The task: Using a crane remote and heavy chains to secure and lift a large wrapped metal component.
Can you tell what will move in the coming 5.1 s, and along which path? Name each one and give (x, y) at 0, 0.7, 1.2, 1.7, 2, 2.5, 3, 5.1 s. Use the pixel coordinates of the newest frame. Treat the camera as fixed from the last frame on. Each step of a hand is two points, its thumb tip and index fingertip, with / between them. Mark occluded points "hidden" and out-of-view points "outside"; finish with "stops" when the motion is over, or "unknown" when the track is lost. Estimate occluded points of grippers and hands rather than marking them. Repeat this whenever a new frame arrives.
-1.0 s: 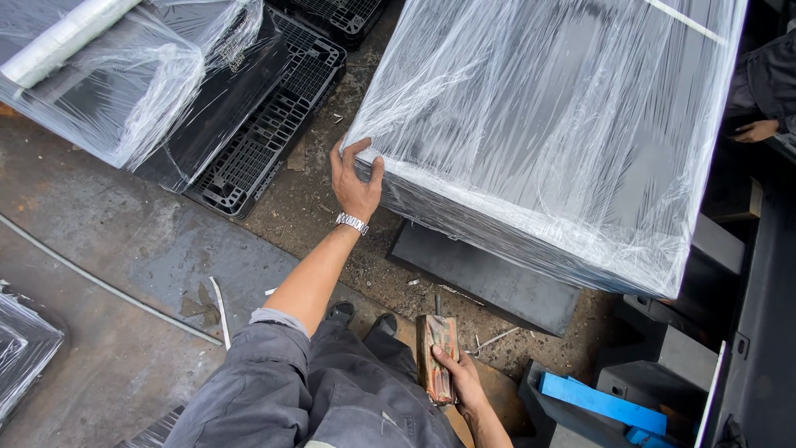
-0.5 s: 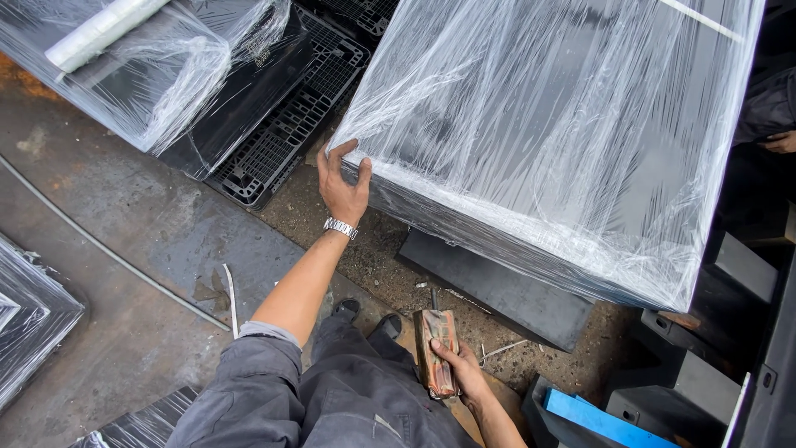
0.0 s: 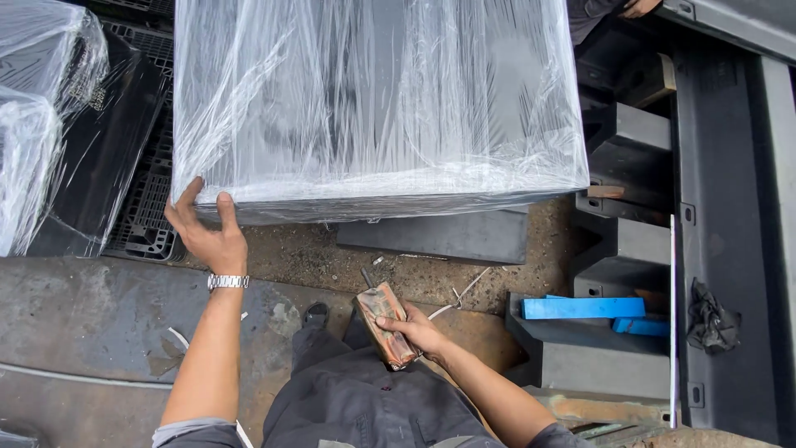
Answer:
large plastic-wrapped metal component: (377, 87) (400, 90) (293, 102) (327, 0) outside outside outside outside
worn orange crane remote: (388, 326) (393, 311) (399, 259) (399, 278) (394, 288) (376, 272) (373, 278) (395, 199)
left hand: (228, 192)/(199, 181) (263, 188)/(231, 175) (309, 169)/(281, 148) (318, 149)/(300, 129) (329, 141)/(315, 120) (338, 121)/(334, 93) (352, 106)/(356, 56) outside
right hand: (381, 319)/(383, 308) (386, 303)/(385, 300) (408, 274)/(403, 274) (394, 275)/(391, 271) (386, 281)/(386, 280) (369, 263)/(372, 265) (368, 268)/(371, 273) (395, 187)/(392, 198)

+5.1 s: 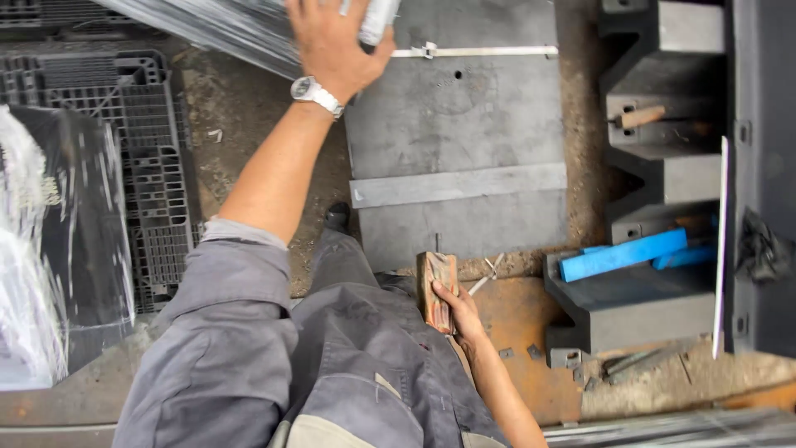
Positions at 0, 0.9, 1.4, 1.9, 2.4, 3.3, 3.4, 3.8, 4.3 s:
large plastic-wrapped metal component: (274, 19) outside outside outside outside outside outside outside outside
worn orange crane remote: (438, 291) hidden hidden (314, 119) (284, 58) outside outside outside outside
left hand: (384, 32)/outside outside outside outside outside outside outside outside outside

